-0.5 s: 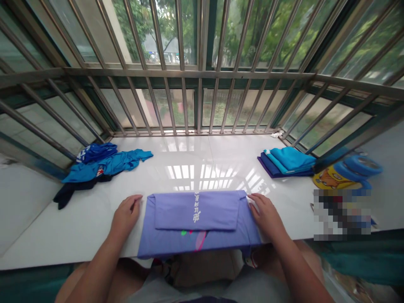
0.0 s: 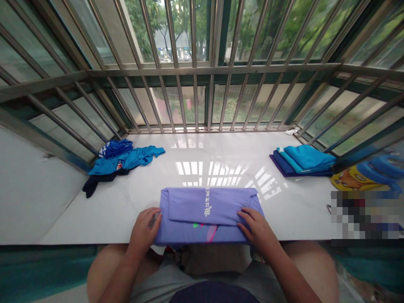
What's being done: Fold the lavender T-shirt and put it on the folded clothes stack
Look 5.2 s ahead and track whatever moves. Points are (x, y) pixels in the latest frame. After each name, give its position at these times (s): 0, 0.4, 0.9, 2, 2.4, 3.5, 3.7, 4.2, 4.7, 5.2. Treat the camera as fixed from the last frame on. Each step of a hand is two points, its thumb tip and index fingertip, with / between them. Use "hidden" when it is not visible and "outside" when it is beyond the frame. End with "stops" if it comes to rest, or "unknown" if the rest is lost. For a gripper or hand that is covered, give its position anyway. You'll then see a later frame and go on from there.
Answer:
lavender T-shirt: (208, 215) (209, 216) (211, 216) (212, 218) (213, 217) (208, 214) (208, 212) (208, 204) stops
left hand: (160, 215)/(160, 212) (176, 214)/(175, 209) (174, 223)/(175, 221) (163, 203)/(166, 201) (164, 201)/(164, 201) (180, 210)/(181, 203) (180, 208)/(178, 211) (177, 151)/(176, 152) (188, 205)/(189, 192) (187, 213)/(187, 197)
right hand: (239, 223)/(237, 213) (249, 218)/(239, 214) (255, 223)/(245, 218) (220, 225)/(217, 225) (219, 225)/(216, 222) (242, 213)/(237, 207) (242, 206)/(239, 205) (245, 150)/(241, 146) (246, 190)/(245, 180) (249, 198)/(248, 186)

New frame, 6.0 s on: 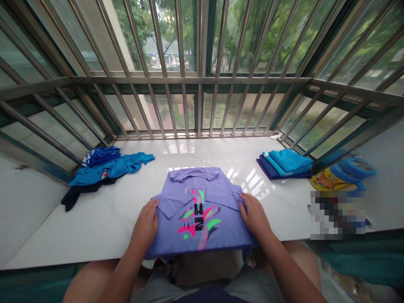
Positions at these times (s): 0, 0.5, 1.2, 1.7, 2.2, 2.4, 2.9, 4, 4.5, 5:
left hand: (156, 212)/(161, 201) (154, 201)/(159, 197) (150, 198)/(156, 196) (160, 194)/(157, 197) (148, 194)/(150, 191) (145, 198)/(148, 195) (151, 198)/(151, 199) (156, 206)/(158, 199) (151, 203)/(152, 199) (147, 203)/(154, 197)
right hand: (240, 204)/(238, 196) (198, 208)/(192, 201) (192, 204)/(185, 199) (190, 205)/(185, 199) (189, 204)/(186, 198) (189, 205)/(186, 199) (187, 208)/(184, 202) (190, 200)/(187, 197) (165, 217)/(166, 216) (166, 226)/(166, 215)

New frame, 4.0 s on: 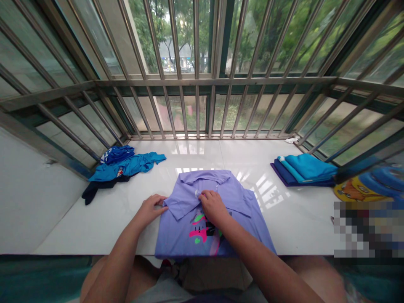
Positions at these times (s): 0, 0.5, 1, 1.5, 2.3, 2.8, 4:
left hand: (167, 206)/(169, 199) (163, 202)/(164, 198) (158, 202)/(165, 197) (205, 204)/(207, 196) (235, 205)/(242, 201) (235, 215)/(242, 214) (239, 195)/(243, 190)
right hand: (201, 202)/(198, 199) (176, 217)/(177, 217) (177, 226)/(177, 215) (237, 213)/(235, 205) (253, 194)/(251, 192) (257, 198)/(250, 197) (248, 198)/(249, 198)

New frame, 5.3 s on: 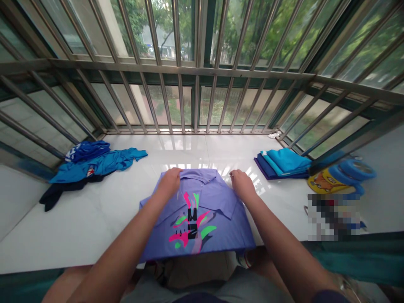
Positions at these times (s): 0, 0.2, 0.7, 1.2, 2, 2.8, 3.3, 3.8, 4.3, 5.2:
lavender T-shirt: (194, 212) (192, 214) (192, 215) (192, 225) (192, 222) (193, 226) (193, 225) (193, 210) (196, 218) (195, 211)
left hand: (179, 175)/(184, 172) (167, 174)/(167, 170) (159, 183)/(161, 182) (149, 233)/(158, 227) (157, 195)/(153, 196) (140, 239)/(153, 230) (169, 217)/(172, 203) (171, 196)/(171, 184) (146, 251)/(149, 231) (147, 214)/(142, 221)
right hand: (231, 177)/(229, 176) (214, 175)/(213, 167) (221, 177)/(217, 175) (234, 228)/(223, 220) (227, 192)/(227, 191) (243, 229)/(231, 224) (219, 219)/(217, 203) (215, 195)/(215, 182) (239, 228)/(237, 209) (239, 206)/(246, 207)

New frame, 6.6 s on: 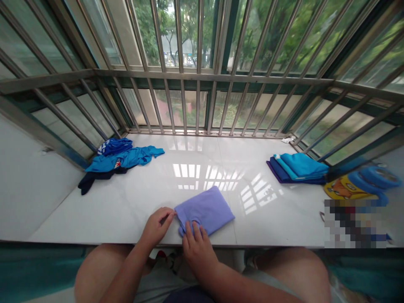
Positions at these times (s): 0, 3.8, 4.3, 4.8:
lavender T-shirt: (205, 212) hidden hidden (307, 161)

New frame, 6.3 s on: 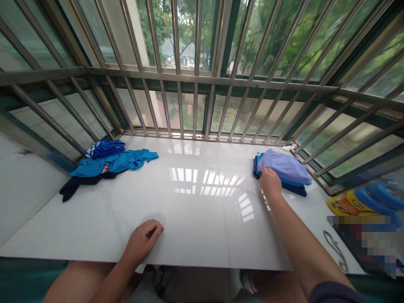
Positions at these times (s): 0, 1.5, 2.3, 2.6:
lavender T-shirt: (285, 166) (280, 164) (281, 164) (285, 155)
stack of folded blue clothes: (280, 178) (273, 174) stops
right hand: (263, 174)/(260, 167) (258, 180)/(263, 163) (266, 162)/(267, 162) (290, 151)/(290, 150)

